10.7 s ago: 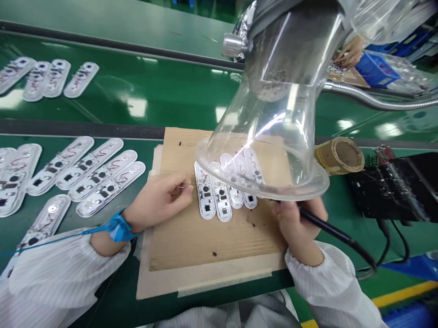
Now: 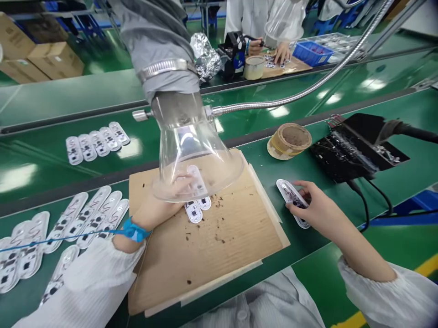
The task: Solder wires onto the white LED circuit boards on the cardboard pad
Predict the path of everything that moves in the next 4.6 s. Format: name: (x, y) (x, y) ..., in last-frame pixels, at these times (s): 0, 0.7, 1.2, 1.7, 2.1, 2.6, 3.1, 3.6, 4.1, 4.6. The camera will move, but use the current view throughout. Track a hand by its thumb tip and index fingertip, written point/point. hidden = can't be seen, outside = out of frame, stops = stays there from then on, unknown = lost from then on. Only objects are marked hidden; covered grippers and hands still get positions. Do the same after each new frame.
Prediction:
black soldering iron: (405, 130) (405, 130) (405, 130) (405, 130) (405, 130) (405, 130) (405, 130) (405, 130) (405, 130) outside
white oval LED board: (191, 204) (185, 201) (181, 201) (183, 201) (179, 199) (178, 204) (175, 207) stops
white oval LED board: (199, 189) (190, 202) stops
white oval LED board: (287, 195) (260, 193) (233, 191) (202, 193) (202, 193) (201, 199) stops
white oval LED board: (296, 198) (271, 194) (251, 191) (232, 187) (223, 199) (215, 192) stops
left hand: (194, 189)/(197, 182) (190, 207)/(193, 199) (188, 204)/(194, 199) (189, 203)/(196, 199) (187, 203)/(195, 196) (186, 202)/(193, 198) (202, 223)/(200, 226) (205, 223)/(201, 231) unknown

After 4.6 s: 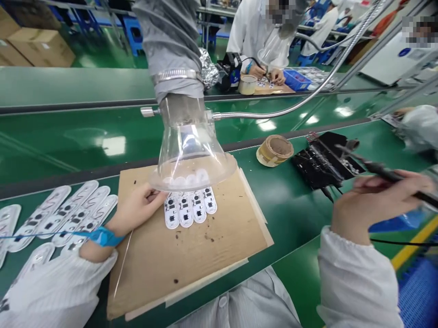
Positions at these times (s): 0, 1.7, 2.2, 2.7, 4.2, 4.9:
black soldering iron: (387, 173) (255, 191) stops
thin solder wire: (129, 241) (136, 236) (135, 237) hidden (135, 235) (135, 236)
left hand: (170, 190)/(163, 196) (163, 198)/(157, 207) (170, 200)/(160, 208) unknown
right hand: (433, 176)/(399, 171) (236, 184)/(236, 187) stops

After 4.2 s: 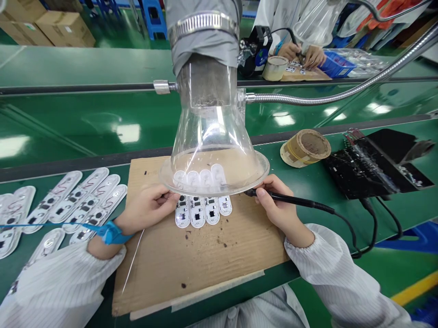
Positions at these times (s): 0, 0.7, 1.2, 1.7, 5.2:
left hand: (175, 193)/(161, 207) (177, 196)/(167, 204) (179, 196)/(169, 203) (180, 196)/(171, 203) (169, 192)/(161, 203)

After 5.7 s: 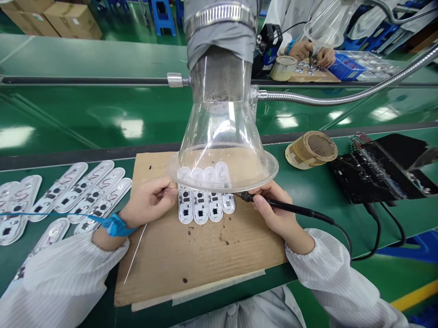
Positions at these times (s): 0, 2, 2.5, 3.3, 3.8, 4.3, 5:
black soldering iron: (276, 203) hidden hidden (274, 198) (265, 203) (265, 203) (256, 204)
thin solder wire: (145, 228) (148, 218) (146, 219) (140, 226) (139, 227) (140, 227) (133, 227)
left hand: (175, 190)/(166, 201) (185, 177)/(172, 183) (187, 187)/(171, 181) (170, 187)/(158, 196) (174, 190)/(162, 199) (176, 191)/(164, 200) (168, 190)/(156, 200)

